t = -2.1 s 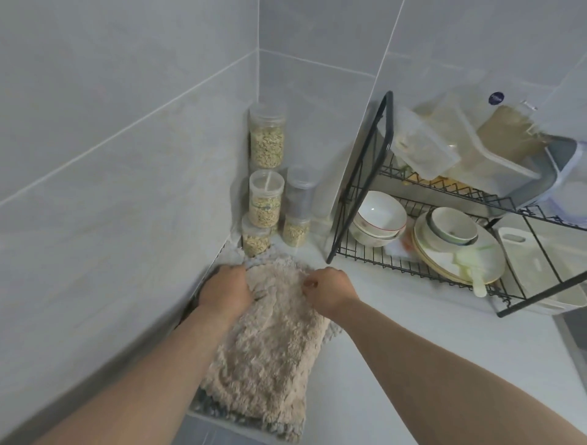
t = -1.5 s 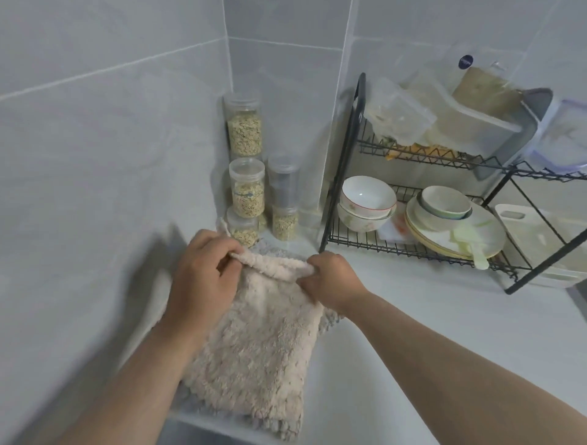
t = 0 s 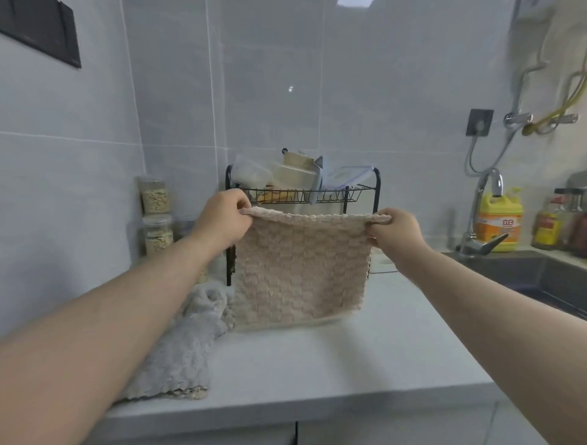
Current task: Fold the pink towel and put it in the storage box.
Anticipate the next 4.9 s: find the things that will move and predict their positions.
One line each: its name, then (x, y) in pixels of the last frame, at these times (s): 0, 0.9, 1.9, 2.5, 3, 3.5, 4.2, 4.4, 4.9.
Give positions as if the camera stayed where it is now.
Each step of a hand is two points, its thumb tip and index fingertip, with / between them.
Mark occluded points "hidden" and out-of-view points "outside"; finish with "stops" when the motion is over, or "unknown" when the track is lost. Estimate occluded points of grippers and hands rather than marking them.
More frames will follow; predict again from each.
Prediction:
pink towel: (301, 268) (317, 339) (318, 340) (319, 328) (330, 347) (324, 351) (329, 347) (342, 342) (360, 340)
left hand: (245, 214)/(251, 213) (286, 343)/(286, 326) (273, 288)/(273, 297) (265, 275)/(272, 274) (255, 353)/(264, 354) (266, 362)/(261, 376) (298, 348)/(299, 320) (337, 359)/(323, 315) (348, 340)/(332, 305)
right hand: (371, 232)/(366, 228) (385, 338)/(370, 325) (359, 291)/(355, 287) (373, 278)/(365, 276) (402, 342)/(400, 344) (408, 368)/(400, 374) (379, 330)/(374, 314) (389, 324)/(390, 317) (402, 297)/(399, 272)

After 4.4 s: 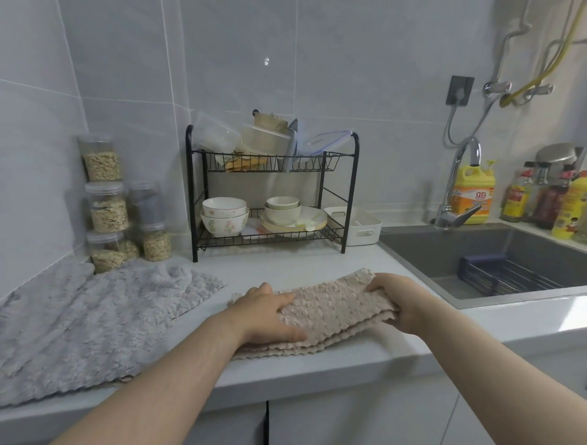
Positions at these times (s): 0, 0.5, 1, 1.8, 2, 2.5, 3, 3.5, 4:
pink towel: (316, 315) (336, 312) (281, 331) (290, 296) (294, 295) (281, 293) (297, 299) (290, 305) (294, 299)
left hand: (311, 333)/(296, 288) (322, 312)/(306, 277) (217, 303)/(227, 290) (228, 294)/(232, 302) (275, 292)/(264, 296) (266, 285)/(270, 267) (274, 305)/(275, 292) (254, 287)/(269, 291) (272, 309)/(272, 285)
right hand: (366, 295)/(367, 287) (380, 266)/(377, 240) (278, 288)/(276, 283) (278, 328)/(247, 316) (276, 334)/(247, 315) (316, 281)/(326, 267) (319, 299)/(312, 286) (327, 291)/(318, 298) (318, 308)/(318, 291)

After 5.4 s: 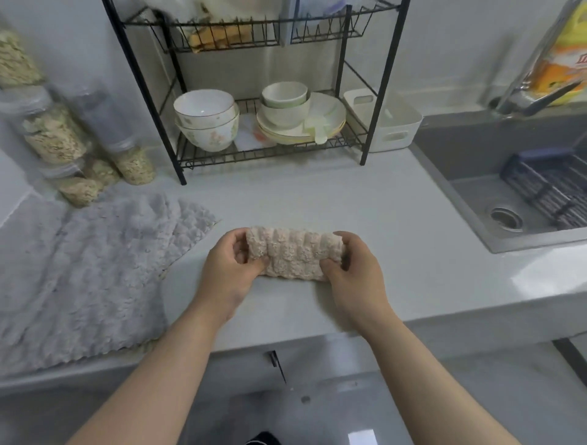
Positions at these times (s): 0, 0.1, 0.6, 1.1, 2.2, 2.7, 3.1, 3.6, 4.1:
pink towel: (294, 253) (296, 252) (488, 22) hidden hidden hidden hidden outside outside
left hand: (270, 259)/(261, 233) (269, 262)/(265, 238) (413, 37)/(421, 21) unknown
right hand: (326, 260)/(327, 240) (325, 264)/(327, 241) (564, 65)/(539, 25) unknown

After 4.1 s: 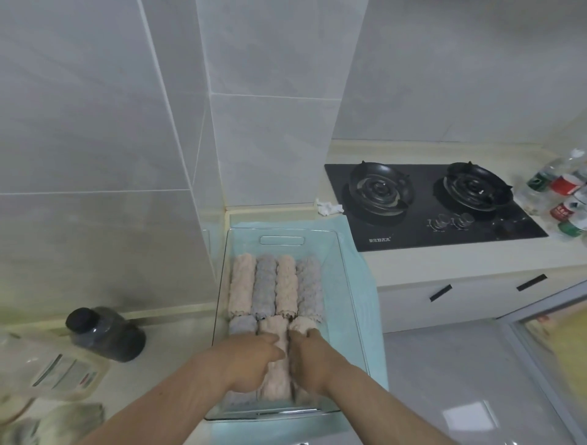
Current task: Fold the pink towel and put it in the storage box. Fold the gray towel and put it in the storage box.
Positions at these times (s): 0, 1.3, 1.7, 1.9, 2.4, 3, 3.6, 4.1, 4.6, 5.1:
pink towel: (304, 353) (290, 365) (297, 368) (297, 368) hidden hidden hidden hidden hidden hidden
left hand: (260, 360)/(282, 352) (230, 380)/(231, 384) (182, 350)/(200, 339) outside/(162, 416) unknown
right hand: (295, 368)/(290, 339) (295, 334)/(300, 332) (294, 289)/(278, 278) (307, 306)/(283, 302) unknown

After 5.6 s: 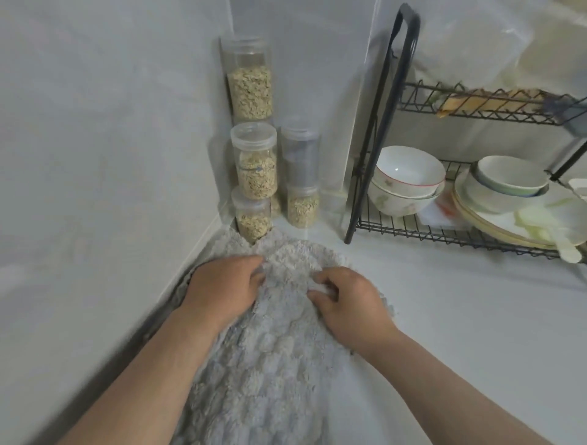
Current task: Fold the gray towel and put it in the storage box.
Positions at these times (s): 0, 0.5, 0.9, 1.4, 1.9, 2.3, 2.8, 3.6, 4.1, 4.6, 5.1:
gray towel: (271, 353) (259, 402) outside outside outside outside outside (505, 421) outside outside outside
left hand: (262, 266)/(263, 259) (231, 293)/(235, 290) (144, 252)/(162, 255) (384, 242)/(406, 242) (485, 247)/(522, 251) outside outside/(463, 396) (421, 282)/(411, 283) (428, 313)/(433, 315) outside outside
right hand: (311, 288)/(311, 273) (340, 314)/(329, 317) (415, 318)/(392, 324) outside outside outside outside outside outside outside outside

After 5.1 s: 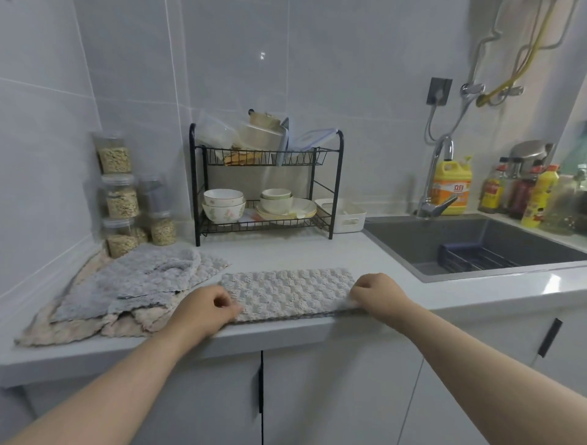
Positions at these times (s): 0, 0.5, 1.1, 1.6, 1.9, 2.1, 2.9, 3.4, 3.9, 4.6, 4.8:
gray towel: (289, 294) (291, 295) (316, 295) (322, 287) (308, 291) (281, 299) (277, 290) (292, 277) (286, 269) stops
left hand: (241, 307)/(233, 312) (241, 308)/(236, 293) (306, 310)/(295, 278) (254, 283)/(245, 279) (233, 281)/(229, 281) (221, 282)/(220, 287) (236, 271)/(238, 281) (280, 272)/(283, 269) (263, 265)/(268, 263) (275, 267)/(268, 253) (272, 276)/(266, 252)
right hand: (358, 294)/(362, 302) (344, 285)/(351, 283) (356, 286)/(358, 281) (367, 245)/(366, 239) (321, 240)/(319, 242) (276, 265)/(280, 264) (291, 260)/(287, 261) (307, 255)/(316, 247) (309, 269)/(302, 258) (303, 260)/(304, 257) (298, 271)/(303, 258)

